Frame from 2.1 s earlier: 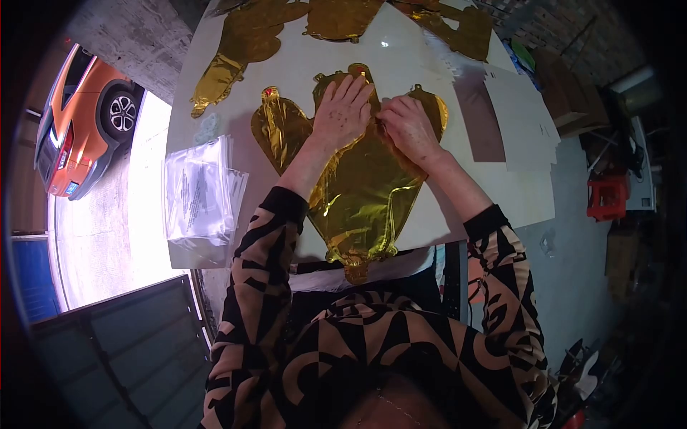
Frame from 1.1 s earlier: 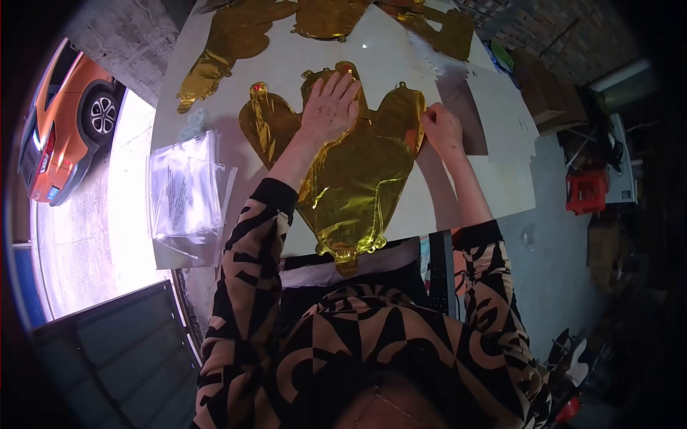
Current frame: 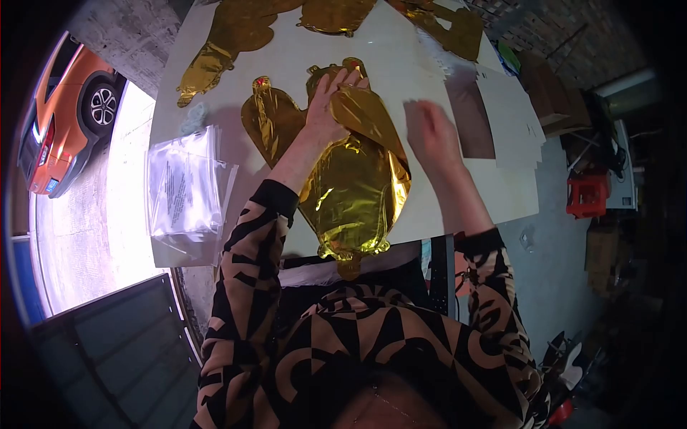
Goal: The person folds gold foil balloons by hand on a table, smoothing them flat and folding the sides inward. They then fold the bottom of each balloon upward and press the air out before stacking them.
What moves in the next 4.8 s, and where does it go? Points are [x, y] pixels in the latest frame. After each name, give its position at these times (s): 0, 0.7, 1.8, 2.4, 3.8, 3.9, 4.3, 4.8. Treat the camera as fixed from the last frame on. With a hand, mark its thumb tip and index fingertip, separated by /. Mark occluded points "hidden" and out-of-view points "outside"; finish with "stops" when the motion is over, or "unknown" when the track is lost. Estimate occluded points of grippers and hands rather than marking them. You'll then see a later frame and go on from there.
left hand: [360, 114]/[363, 80] [360, 106]/[364, 78] [367, 130]/[373, 106] [364, 128]/[374, 105] [367, 131]/[377, 107] [366, 130]/[377, 107] [362, 131]/[373, 103] [361, 135]/[369, 105]
right hand: [415, 114]/[415, 103] [365, 157]/[375, 123] [361, 161]/[368, 129] [373, 230]/[375, 192] [381, 237]/[382, 229] [382, 235]/[384, 231] [354, 150]/[363, 116] [352, 109]/[369, 87]

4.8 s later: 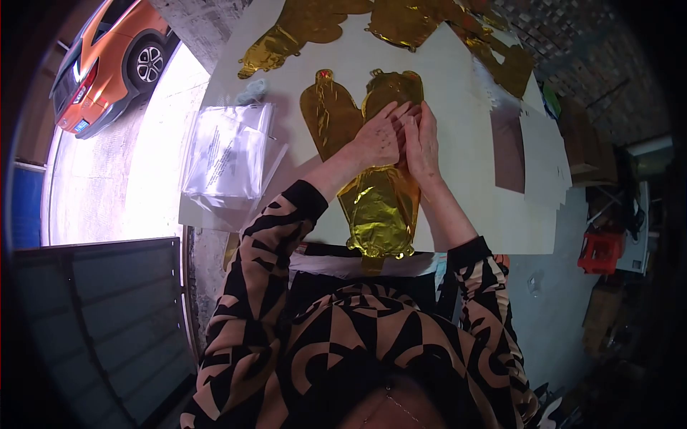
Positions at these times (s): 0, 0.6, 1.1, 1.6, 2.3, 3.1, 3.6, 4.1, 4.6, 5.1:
left hand: [408, 144]/[421, 118] [334, 122]/[309, 95] [318, 108]/[314, 106] [314, 102]/[308, 101] [399, 96]/[390, 108] [401, 107]/[393, 109] [393, 133]/[389, 101] [396, 137]/[395, 107] [390, 138]/[389, 108] [387, 148]/[383, 115]
right hand: [408, 118]/[425, 102] [385, 131]/[396, 108] [383, 132]/[393, 110] [381, 134]/[390, 111] [407, 125]/[408, 108] [405, 133]/[422, 107] [406, 132]/[429, 102] [408, 132]/[430, 104] [387, 116]/[391, 88] [381, 121]/[386, 91]

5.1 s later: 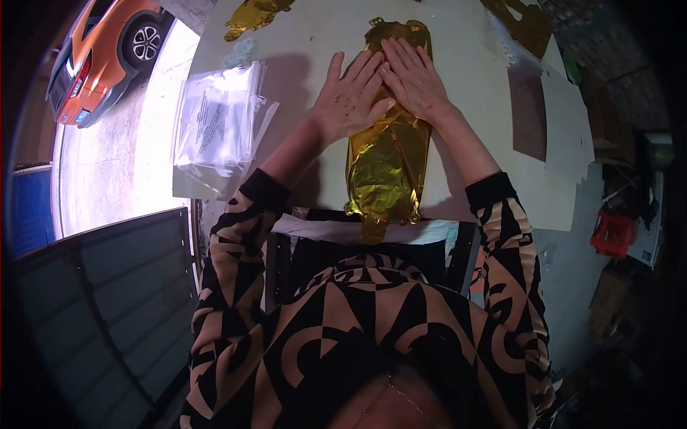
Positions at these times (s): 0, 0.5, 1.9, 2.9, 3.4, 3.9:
left hand: [388, 102]/[383, 66] [372, 155]/[372, 113] [366, 102]/[368, 72] [354, 177]/[368, 139] [365, 144]/[379, 118] [397, 105]/[402, 81]
right hand: [381, 72]/[386, 40] [386, 72]/[385, 42] [377, 79]/[373, 46] [367, 86]/[357, 56] [369, 79]/[362, 48] [391, 53]/[382, 35]

